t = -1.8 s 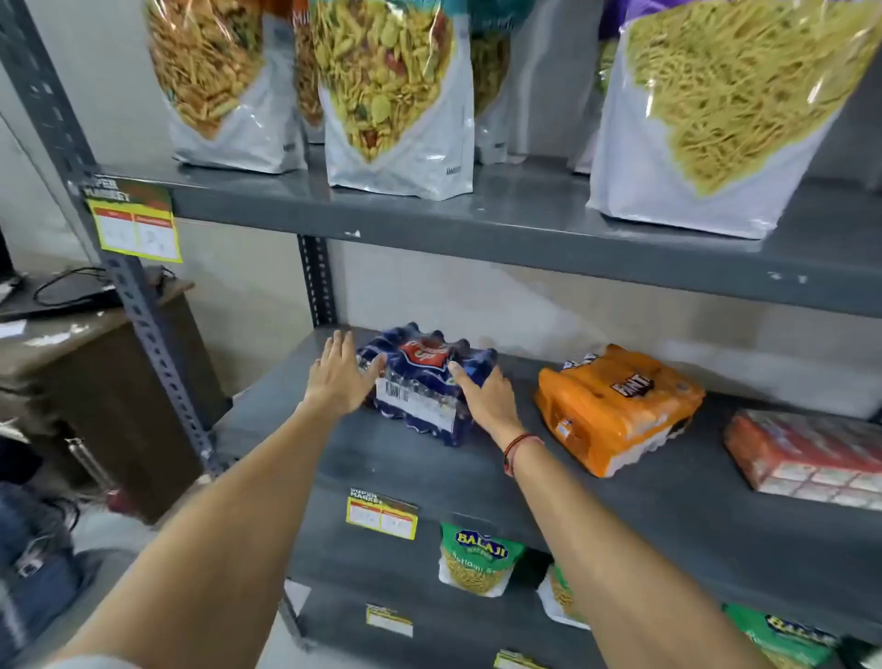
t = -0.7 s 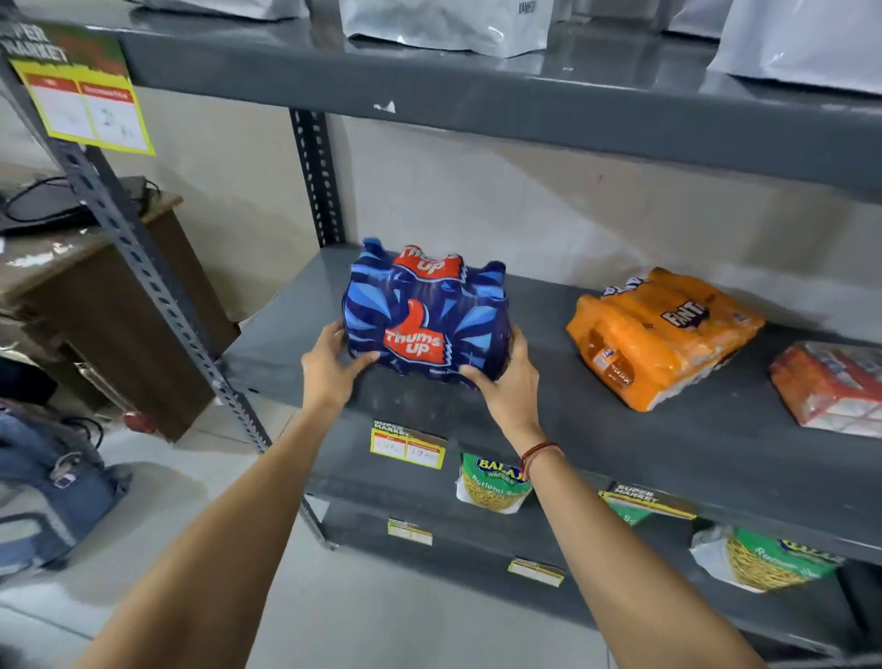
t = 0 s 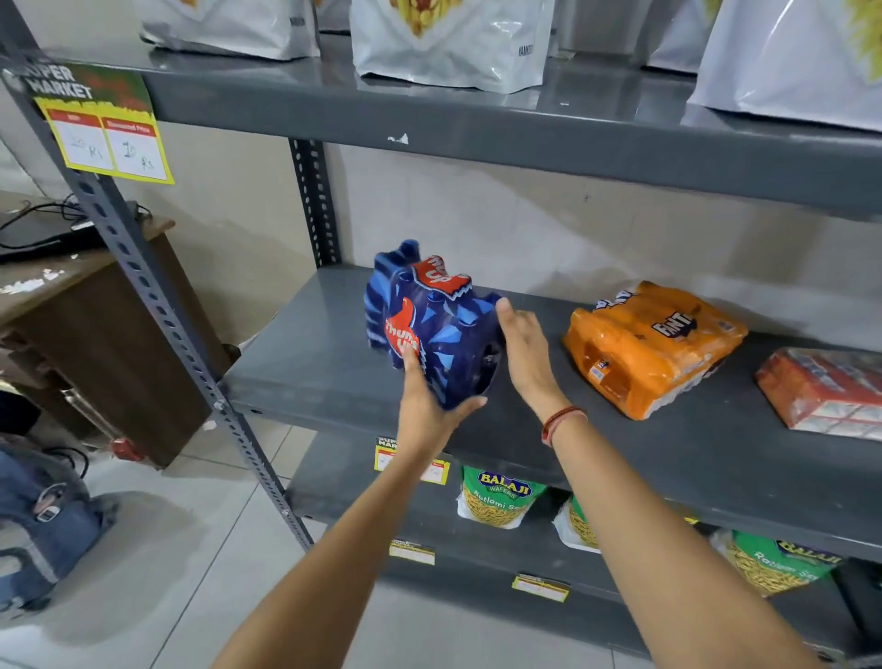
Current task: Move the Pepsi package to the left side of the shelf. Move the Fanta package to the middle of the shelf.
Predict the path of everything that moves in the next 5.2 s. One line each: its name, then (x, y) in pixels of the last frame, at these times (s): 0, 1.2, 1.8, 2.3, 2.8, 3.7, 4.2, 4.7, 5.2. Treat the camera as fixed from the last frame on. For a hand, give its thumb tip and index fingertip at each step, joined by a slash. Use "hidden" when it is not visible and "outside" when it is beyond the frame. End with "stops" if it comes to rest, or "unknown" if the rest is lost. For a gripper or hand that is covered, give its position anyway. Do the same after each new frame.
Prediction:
blue Thums Up bottle pack: (433, 328) (421, 326) (390, 352) stops
orange Fanta bottle pack: (653, 346) (653, 346) (653, 346) (653, 346) (659, 346) (673, 356) (678, 365) (687, 365) (655, 371)
left hand: (489, 399)/(416, 338) (369, 341)/(361, 330) (334, 365)/(321, 351) (332, 371)/(296, 368) (620, 368)/(593, 361) (659, 391)/(610, 332) (764, 460)/(690, 402) (768, 456)/(660, 375) (548, 390)/(526, 386)
right hand: (496, 300)/(487, 322) (455, 367)/(487, 349) (428, 400)/(462, 379) (436, 402)/(466, 378) (692, 327)/(697, 324) (719, 404)/(762, 382) (826, 334)/(778, 334) (836, 370)/(762, 381) (654, 417)/(647, 392)

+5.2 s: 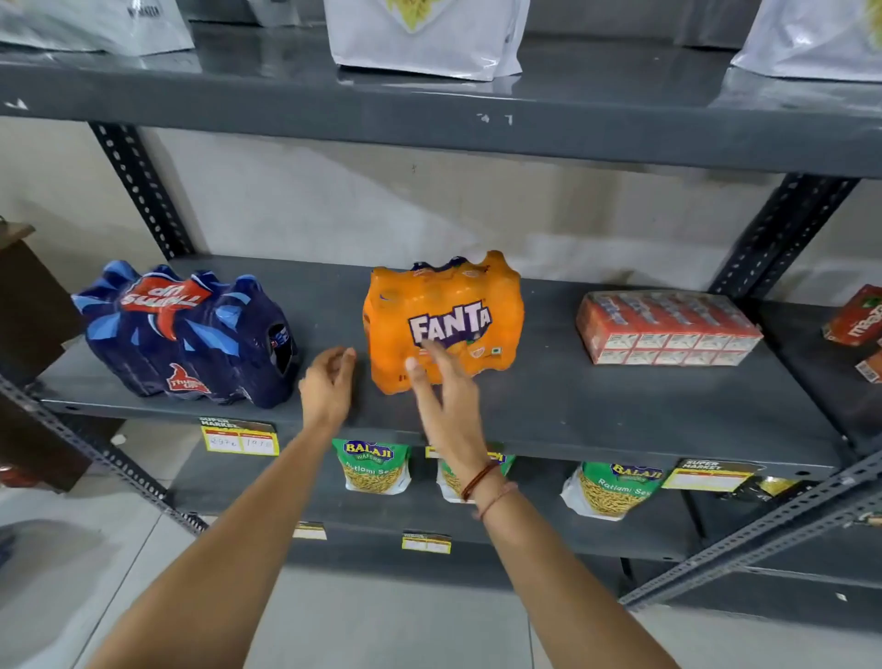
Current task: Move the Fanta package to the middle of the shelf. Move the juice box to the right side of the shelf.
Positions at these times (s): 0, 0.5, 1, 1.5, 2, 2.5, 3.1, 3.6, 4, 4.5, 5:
orange Fanta bottle pack: (444, 323) (442, 327) (429, 354) (427, 350) (411, 351) stops
red Maaza juice box multipack: (667, 328) (667, 328) (667, 328) (667, 328) (667, 328) (639, 333) (666, 354) (672, 353) (667, 355) (640, 342) (651, 366)
left hand: (353, 352)/(344, 352) (388, 339)/(368, 329) (363, 373)/(346, 354) (366, 368)/(345, 350) (586, 392)/(581, 371) (634, 318)/(607, 323) (627, 371)/(607, 342) (802, 458)/(716, 377) (650, 372)/(651, 379) (630, 368)/(593, 338) (625, 381)/(591, 358)
right hand: (410, 361)/(420, 341) (483, 338)/(512, 323) (474, 377)/(507, 356) (472, 371)/(504, 349) (666, 349)/(676, 342) (707, 317)/(730, 329) (761, 373)/(801, 364) (836, 356)/(770, 364) (711, 412)/(676, 409) (737, 306)/(738, 322) (743, 376)/(756, 371)

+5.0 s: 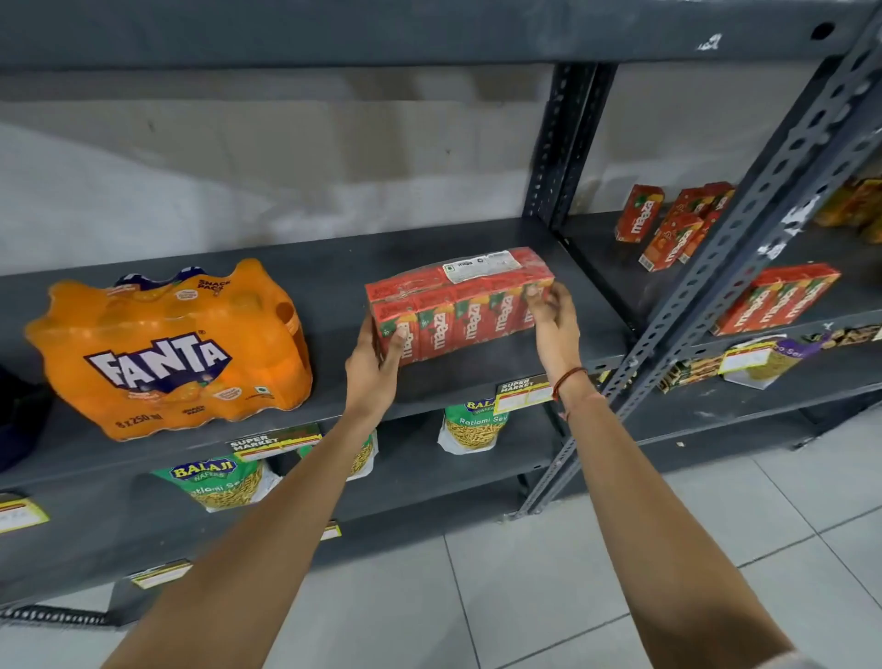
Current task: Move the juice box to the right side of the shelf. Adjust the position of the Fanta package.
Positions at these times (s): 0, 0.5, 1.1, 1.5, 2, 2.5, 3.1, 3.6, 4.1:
orange Fanta bottle pack: (174, 352) (174, 352) (174, 352) (174, 352) (174, 352) (206, 348) (247, 345) (229, 347) (143, 364)
red Maaza juice box multipack: (460, 303) (460, 327) (504, 320) (515, 319) (543, 315) stops
left hand: (412, 328)/(390, 311) (402, 361)/(387, 347) (458, 349)/(436, 338) (467, 347)/(448, 340) (188, 423)/(197, 420) (148, 402)/(104, 384) (201, 395)/(160, 374) (193, 397)/(158, 376) outside
right hand: (528, 295)/(543, 287) (525, 325)/(549, 323) (577, 306)/(582, 307) (588, 304)/(596, 307) (349, 353)/(378, 329) (276, 359)/(311, 328) (326, 355)/(361, 325) (321, 353)/(360, 323) (149, 378)/(198, 337)

